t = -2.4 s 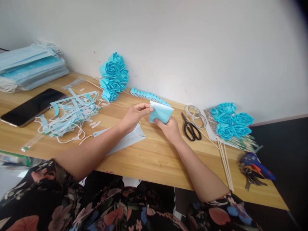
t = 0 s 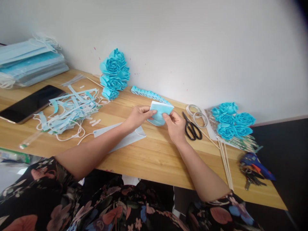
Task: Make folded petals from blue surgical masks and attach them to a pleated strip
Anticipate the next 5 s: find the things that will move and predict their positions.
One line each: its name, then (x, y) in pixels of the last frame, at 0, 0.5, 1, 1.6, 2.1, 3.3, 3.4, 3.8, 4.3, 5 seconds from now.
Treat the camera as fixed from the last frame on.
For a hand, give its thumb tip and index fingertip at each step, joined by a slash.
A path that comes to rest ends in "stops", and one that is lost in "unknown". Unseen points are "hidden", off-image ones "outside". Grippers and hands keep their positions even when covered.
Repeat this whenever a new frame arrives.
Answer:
blue surgical mask fabric piece: (160, 113) (157, 107) (154, 106) (161, 117) (163, 121) (155, 107) (151, 108) (150, 108) (158, 111) (163, 116)
left hand: (161, 113)/(158, 116) (156, 107)/(157, 110) (155, 104)/(154, 108) (159, 112)/(158, 115) (158, 118)/(159, 119) (149, 102)/(146, 101) (147, 100)/(144, 99) (146, 100)/(143, 99) (150, 104)/(145, 104) (165, 114)/(168, 111)
right hand: (164, 114)/(163, 117) (158, 117)/(160, 119) (156, 119)/(158, 120) (165, 114)/(166, 118) (171, 111)/(168, 113) (168, 115)/(165, 115) (161, 119)/(157, 120) (155, 121)/(150, 123) (172, 112)/(167, 112) (171, 112)/(167, 112)

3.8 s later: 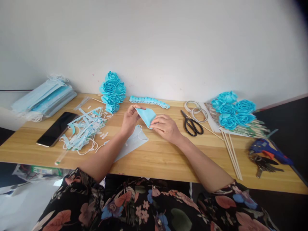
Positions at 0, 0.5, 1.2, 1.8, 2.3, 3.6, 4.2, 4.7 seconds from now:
blue surgical mask fabric piece: (146, 116) (153, 117) (158, 121) (165, 114) (158, 111) (147, 116) (151, 119) (147, 113)
left hand: (141, 110)/(139, 109) (146, 112)/(143, 112) (160, 119)/(162, 115) (167, 108)/(164, 110) (156, 99)/(153, 107) (143, 105)/(141, 112) (155, 110)/(154, 109) (147, 105)/(146, 105)
right hand: (152, 126)/(149, 129) (165, 117)/(162, 116) (164, 116)/(161, 117) (161, 117)/(159, 114) (153, 123)/(156, 127) (154, 105)/(154, 114) (162, 105)/(161, 115) (191, 123)/(192, 121)

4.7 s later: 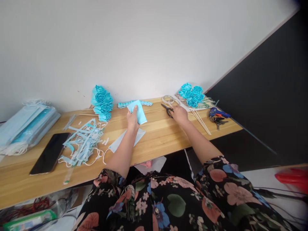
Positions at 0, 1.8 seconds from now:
right hand: (172, 111)/(171, 109) (156, 113)/(151, 112)

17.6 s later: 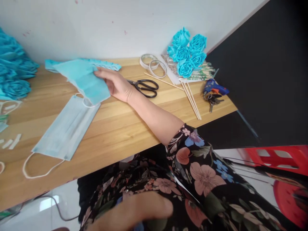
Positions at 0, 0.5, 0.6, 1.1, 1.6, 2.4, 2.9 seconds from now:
blue surgical mask fabric piece: (86, 80) (93, 77) (89, 77) (99, 65) (102, 63) (62, 74) (82, 93)
right hand: (91, 68)/(93, 72) (94, 68)/(92, 72) (94, 68)/(92, 74) (104, 54)/(99, 63) (107, 53)/(101, 59) (81, 88)/(88, 91) (83, 70)/(90, 84)

